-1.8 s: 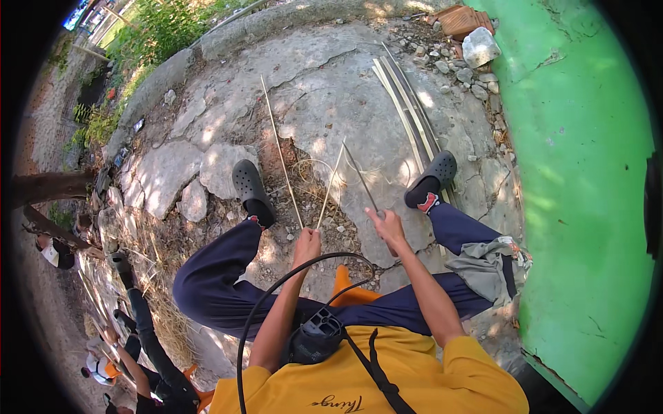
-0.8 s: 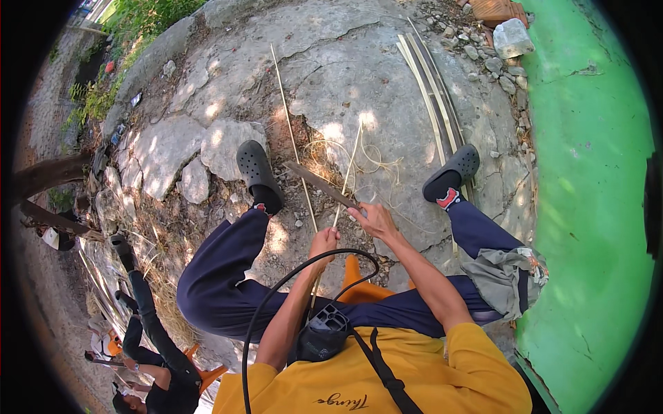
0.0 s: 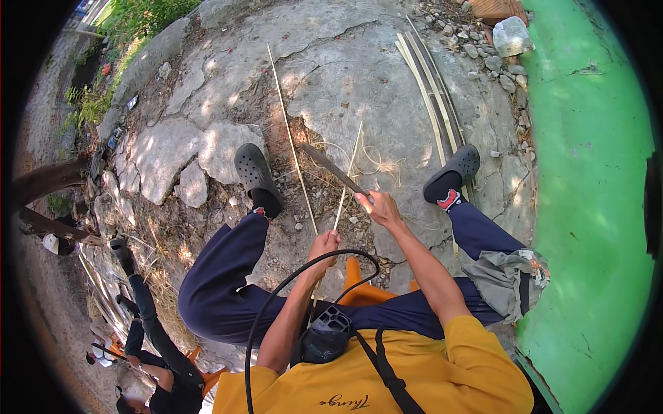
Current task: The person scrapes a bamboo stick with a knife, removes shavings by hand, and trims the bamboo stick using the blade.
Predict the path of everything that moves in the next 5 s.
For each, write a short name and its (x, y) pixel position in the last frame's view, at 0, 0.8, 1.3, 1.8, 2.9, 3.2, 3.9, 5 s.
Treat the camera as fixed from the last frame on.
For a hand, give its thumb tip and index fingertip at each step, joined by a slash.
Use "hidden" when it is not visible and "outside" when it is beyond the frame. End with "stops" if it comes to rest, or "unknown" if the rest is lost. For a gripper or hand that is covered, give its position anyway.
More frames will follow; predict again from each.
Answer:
long-bladed knife: (344, 178) (352, 171) (345, 175) (345, 169) (344, 163) (349, 164) (345, 168) (335, 176)
thin bamboo stick: (336, 228) (339, 228) (334, 231) (331, 232) (322, 239) (328, 239) (327, 238) (253, 211)
left hand: (336, 228)/(340, 241) (338, 229)/(340, 242) (333, 235)/(335, 249) (328, 235)/(330, 249) (320, 253)/(323, 264) (327, 244)/(330, 247) (328, 241)/(335, 256) (296, 238)/(272, 230)
right hand: (358, 193)/(369, 194) (364, 184)/(375, 190) (360, 188)/(372, 192) (360, 181)/(371, 184) (357, 177)/(366, 179) (360, 175)/(368, 190) (364, 188)/(369, 185) (332, 190)/(338, 195)

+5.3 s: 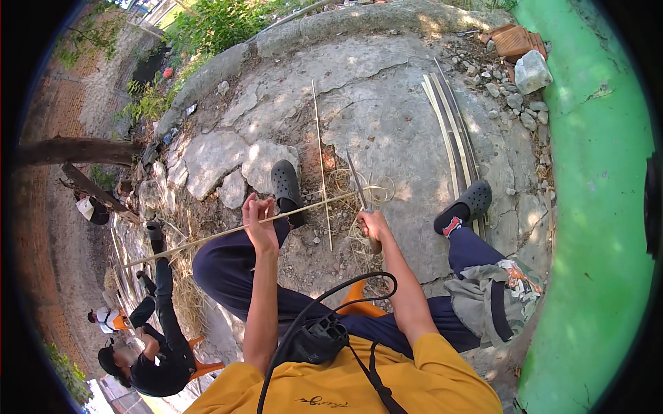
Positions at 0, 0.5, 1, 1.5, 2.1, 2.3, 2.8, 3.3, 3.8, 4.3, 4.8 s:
long-bladed knife: (362, 197) (370, 190) (352, 205) (342, 205) (345, 200) (353, 199) (349, 196) (350, 196) (357, 200) (359, 201) (365, 201)
thin bamboo stick: (271, 218) (285, 160) (281, 173) (271, 173) (275, 174) (275, 174) (272, 170) (274, 171) (276, 171) (278, 169) (282, 168)
left hand: (249, 200)/(253, 192) (279, 133)/(301, 158) (278, 146)/(295, 174) (266, 146)/(280, 173) (272, 148)/(284, 176) (275, 146)/(285, 174) (267, 143)/(280, 170) (268, 143)/(281, 170) (274, 142)/(285, 169) (277, 141)/(288, 170) (283, 140)/(293, 169)
right hand: (358, 213)/(362, 218) (359, 215)/(360, 224) (347, 229)/(350, 233) (341, 227)/(344, 234) (346, 227)/(349, 233) (350, 224)/(353, 232) (343, 222)/(346, 231) (349, 223)/(353, 228) (354, 227)/(356, 231) stops

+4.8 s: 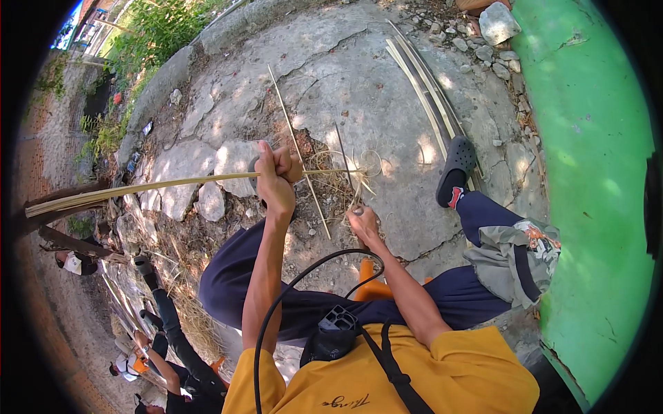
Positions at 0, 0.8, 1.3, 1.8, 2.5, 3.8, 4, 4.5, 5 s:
long-bladed knife: (349, 181) (348, 175) (334, 186) (321, 179) (309, 168) (285, 172) (277, 171) (286, 171) (286, 170)
thin bamboo stick: (259, 174) (253, 183) (223, 188) (209, 198) (197, 158) (185, 156) (182, 155) (182, 144) (187, 149)
left hand: (253, 142)/(271, 171) (249, 152)/(269, 180) (212, 163)/(238, 184) (199, 166)/(225, 190) (191, 129)/(208, 155) (171, 135)/(198, 160) (168, 134)/(196, 155) (162, 132)/(192, 142) (178, 131)/(203, 154)
right hand: (348, 209)/(352, 212) (341, 199)/(346, 206) (326, 199)/(334, 207) (320, 196)/(326, 201) (307, 186)/(313, 192) (288, 197)/(293, 197) (278, 201)/(283, 202) (279, 197)/(283, 199) (282, 195)/(286, 199)

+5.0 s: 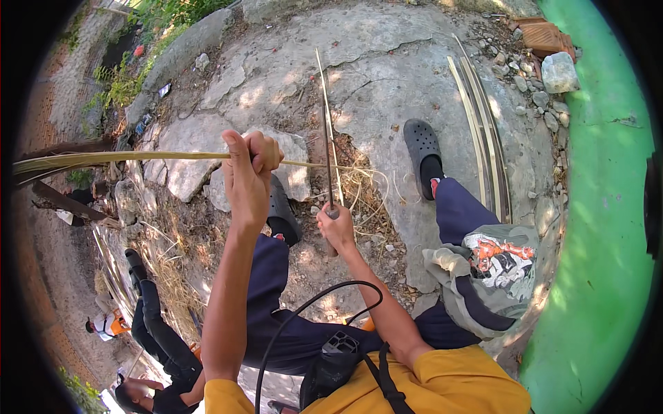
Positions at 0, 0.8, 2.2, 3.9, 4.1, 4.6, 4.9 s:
long-bladed knife: (329, 181) (351, 176) (360, 195) (375, 209) (389, 195) (393, 197) (375, 214)
thin bamboo stick: (230, 156) (227, 163) (341, 271) (355, 268) (367, 276) (368, 279) (358, 290)
left hand: (221, 130)/(250, 165) (238, 139)/(252, 160) (338, 266)/(332, 271) (357, 266)/(358, 278) (363, 280)/(364, 291) (363, 282)/(364, 293) (358, 289)/(365, 297)
right hand: (320, 208)/(323, 213) (347, 200)/(351, 201) (369, 211)/(381, 202) (401, 223)/(403, 214) (406, 213)/(410, 206) (410, 220)/(413, 211) (395, 230)/(398, 224)

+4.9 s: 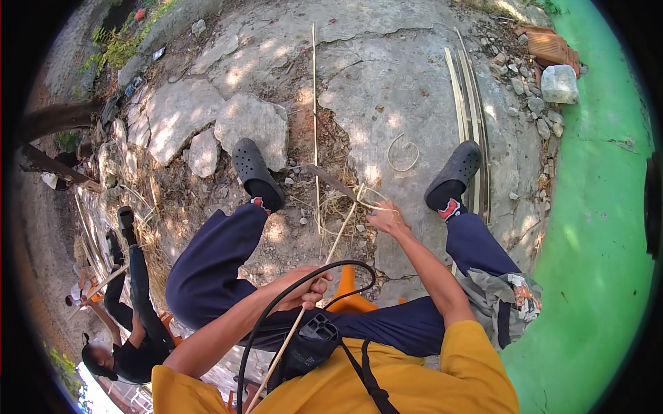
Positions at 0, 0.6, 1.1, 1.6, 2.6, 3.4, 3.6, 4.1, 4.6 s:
long-bladed knife: (350, 195) (345, 194) (349, 177) (353, 174) (381, 163) (332, 208) (337, 206) (335, 209) (334, 215)
thin bamboo stick: (323, 269) (322, 272) (320, 267) (315, 268) (312, 254) (331, 242) (332, 245) (333, 245) (331, 252)
left hand: (324, 269)/(331, 278) (325, 288)/(322, 294) (327, 288)/(325, 288) (321, 279)/(328, 293) (319, 246)/(332, 244) (335, 240)/(343, 239) (332, 248)/(333, 254) (329, 254)/(331, 263) (320, 287)/(319, 285)
right hand: (370, 213)/(373, 208) (364, 213)/(367, 209) (362, 203)/(366, 200) (368, 194)/(374, 193) (380, 188)/(385, 186) (352, 233)/(357, 218) (355, 231)/(360, 219) (356, 236)/(362, 222) (353, 239)/(358, 224)

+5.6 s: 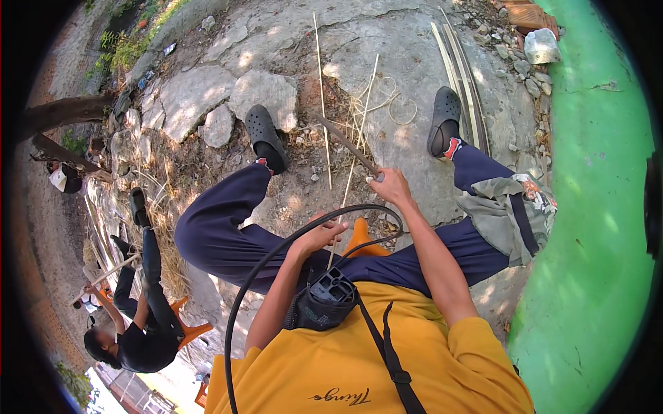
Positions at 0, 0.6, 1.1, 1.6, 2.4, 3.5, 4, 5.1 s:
long-bladed knife: (359, 157) (338, 169) (348, 156) (344, 157) (333, 162) (346, 145) (339, 134) (331, 156)
thin bamboo stick: (350, 178) (354, 163) (361, 157) (355, 154) (346, 155) (340, 162) (335, 163) (318, 166)
left hand: (343, 222)/(337, 218) (347, 188)/(356, 194) (354, 193)/(358, 204) (349, 186)/(349, 195) (342, 188)/(343, 198) (331, 199)/(334, 209) (328, 203)/(328, 211) (327, 171)/(316, 177)
right hand: (372, 179)/(377, 172) (361, 191)/(365, 182) (369, 181)/(372, 173) (365, 178)/(369, 169) (359, 183)/(363, 176) (363, 172)/(368, 165) (356, 161)/(361, 157) (348, 180)/(352, 172)

